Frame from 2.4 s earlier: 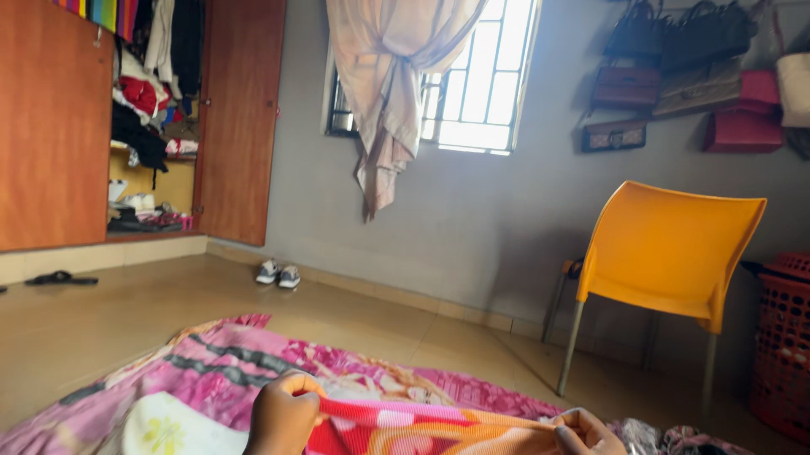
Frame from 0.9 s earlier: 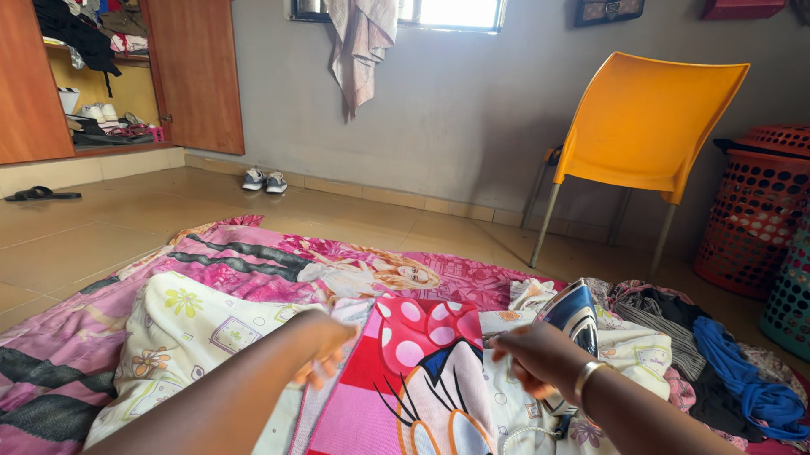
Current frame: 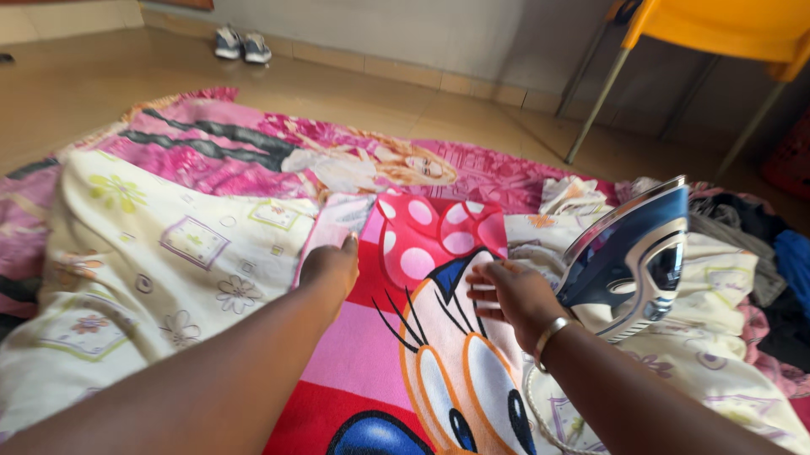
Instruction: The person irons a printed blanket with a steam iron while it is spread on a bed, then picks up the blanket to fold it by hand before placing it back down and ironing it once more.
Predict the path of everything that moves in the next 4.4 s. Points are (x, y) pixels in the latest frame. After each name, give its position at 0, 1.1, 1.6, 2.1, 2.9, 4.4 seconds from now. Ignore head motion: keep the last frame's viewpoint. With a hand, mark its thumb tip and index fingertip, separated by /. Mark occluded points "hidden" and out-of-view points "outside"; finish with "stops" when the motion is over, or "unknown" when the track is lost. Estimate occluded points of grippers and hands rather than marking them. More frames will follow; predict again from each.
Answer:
pink and red Minnie Mouse blanket: (411, 348) (406, 307) (408, 306) (388, 320) stops
left hand: (355, 237)/(347, 269) (354, 255)/(343, 250) (357, 226)/(328, 204) (387, 322)/(370, 285) (385, 432)/(357, 341) (514, 291)/(466, 274)
right hand: (483, 267)/(473, 273) (498, 261)/(498, 266) (477, 262)/(497, 239) (448, 336)/(458, 305) (458, 413)/(478, 354) (612, 334)/(640, 328)

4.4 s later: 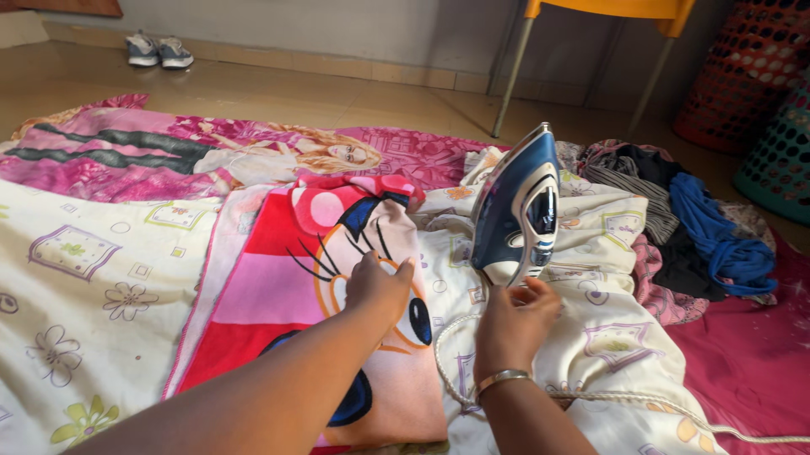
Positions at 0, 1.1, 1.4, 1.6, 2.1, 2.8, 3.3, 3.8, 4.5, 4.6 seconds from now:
blue and white steam iron: (519, 212) (460, 232) (355, 351) (340, 357) (340, 327) (334, 347) (316, 367) (295, 381) (259, 397) (254, 403)
left hand: (412, 261)/(371, 252) (364, 252)/(354, 280) (250, 249)/(264, 278) (248, 283)/(258, 318) (272, 319)/(264, 324) (269, 323)/(264, 318) (258, 346)/(233, 315) (228, 341)/(216, 330) (212, 379)/(212, 381) (211, 384)/(211, 385)
right hand: (499, 288)/(527, 279) (467, 229)/(471, 240) (351, 312)/(366, 308) (329, 319)/(355, 316) (313, 278)/(348, 280) (303, 294)/(343, 290) (281, 328)/(311, 320) (261, 346)/(308, 329) (227, 382)/(263, 360) (222, 390)/(258, 367)

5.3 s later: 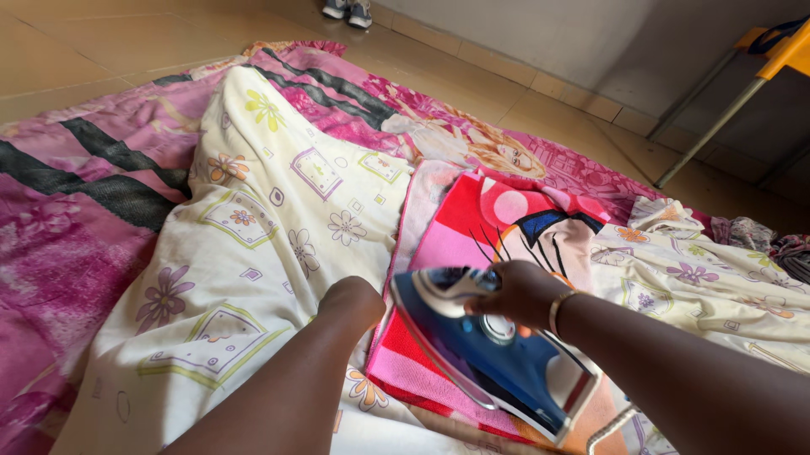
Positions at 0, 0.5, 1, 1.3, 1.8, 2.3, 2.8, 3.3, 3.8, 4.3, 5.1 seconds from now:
blue and white steam iron: (494, 341) (493, 391) (491, 341) (536, 382) (529, 330) (581, 372) (612, 344) (602, 378) (589, 337) (575, 359) (541, 328)
left hand: (365, 321)/(362, 330) (410, 276)/(388, 280) (379, 349)/(372, 313) (387, 342)/(381, 299) (432, 271)/(429, 290) (440, 293)/(423, 295) (447, 302)/(433, 299) (439, 302)/(424, 300) (452, 297)/(441, 305) (450, 296)/(436, 303) (434, 266)/(426, 275)
right hand: (466, 310)/(483, 303) (480, 374)/(493, 346) (463, 309)/(488, 301) (517, 358)/(531, 344) (511, 286)/(550, 296) (568, 343)/(590, 336) (600, 298)/(636, 325) (593, 346)/(627, 358) (571, 288)/(604, 315) (554, 321)/(581, 326) (516, 283)/(551, 287)

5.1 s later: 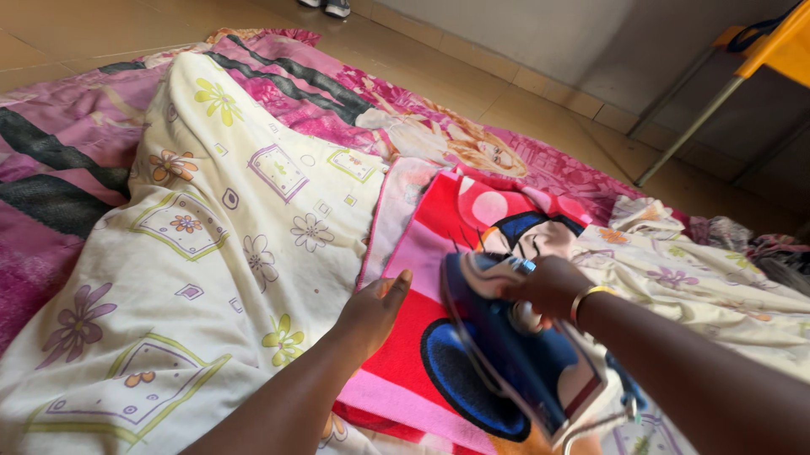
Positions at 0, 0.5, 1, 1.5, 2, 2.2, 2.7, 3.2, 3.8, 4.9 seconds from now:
blue and white steam iron: (521, 339) (477, 363) (468, 327) (463, 344) (461, 315) (461, 350) (457, 318) (462, 368) (444, 362) (528, 335)
left hand: (409, 276)/(402, 284) (408, 276)/(403, 289) (408, 282)/(388, 287) (403, 282)/(378, 286) (410, 288)/(379, 288) (408, 285)/(373, 285) (404, 278)/(369, 283) (369, 254)/(346, 271) (366, 250)/(345, 263) (404, 326)/(388, 309)
right hand: (496, 292)/(532, 295) (450, 319)/(486, 326) (442, 285)/(479, 291) (440, 308)/(476, 312) (433, 275)/(471, 282) (437, 328)/(472, 320) (429, 270)/(468, 285) (465, 366)/(477, 337) (409, 347)/(428, 320) (511, 294)/(544, 309)

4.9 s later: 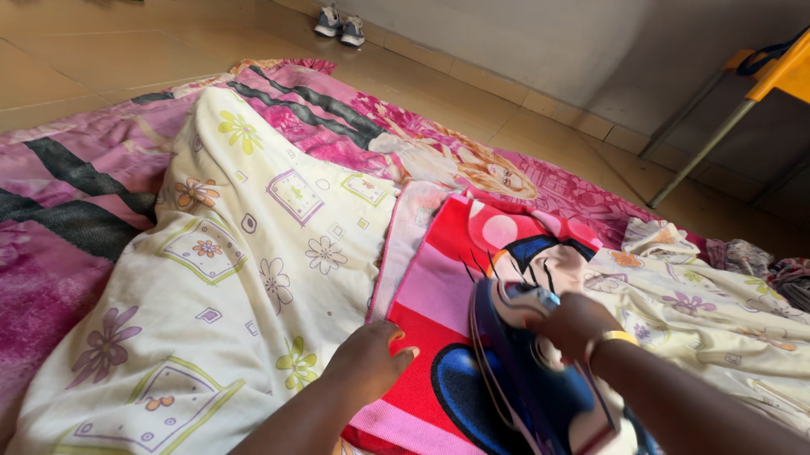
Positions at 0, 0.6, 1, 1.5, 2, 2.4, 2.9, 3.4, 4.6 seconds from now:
blue and white steam iron: (542, 364) (561, 361) (576, 327) (610, 393) (611, 369) (565, 405) (533, 330) (504, 402) (480, 387)
left hand: (416, 353)/(400, 335) (417, 338)/(396, 332) (414, 341)/(396, 332) (414, 339)/(394, 334) (390, 311)/(385, 327) (396, 314)/(390, 324) (391, 304)/(386, 318) (392, 289)/(395, 308) (398, 285)/(406, 293)
right hand: (523, 321)/(557, 337) (580, 343)/(600, 332) (599, 318)/(613, 295) (637, 387)/(651, 366) (635, 359)/(643, 317) (597, 433)/(605, 356) (553, 316)/(564, 282) (538, 411)/(546, 354) (509, 382)/(514, 334)

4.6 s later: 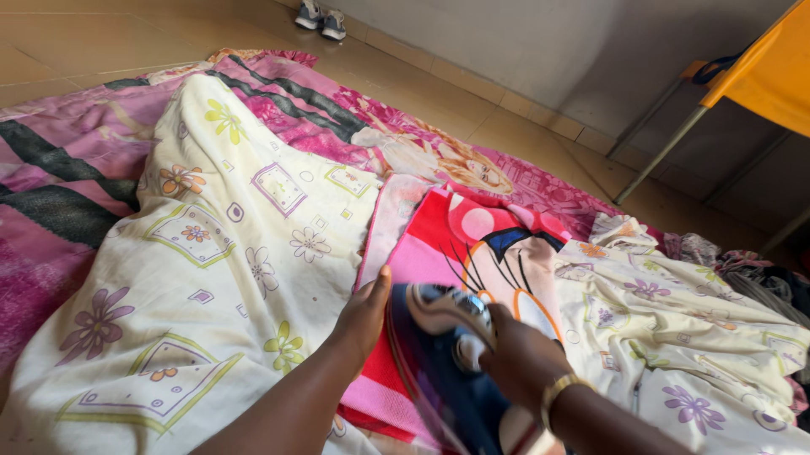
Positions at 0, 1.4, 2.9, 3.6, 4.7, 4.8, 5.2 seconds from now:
blue and white steam iron: (458, 364) (445, 313) (529, 384) (517, 355) (567, 364) (569, 379) (550, 326)
left hand: (383, 269)/(389, 278) (369, 262)/(372, 267) (396, 282)/(395, 289) (396, 307)/(394, 306) (405, 325)/(398, 310) (398, 347)/(414, 322) (435, 356)/(400, 316)
right hand: (485, 358)/(490, 315) (462, 300)/(466, 261) (557, 372)/(560, 330) (539, 340)/(552, 319) (589, 352)/(599, 330) (595, 374)/(608, 337) (581, 314)/(587, 317)

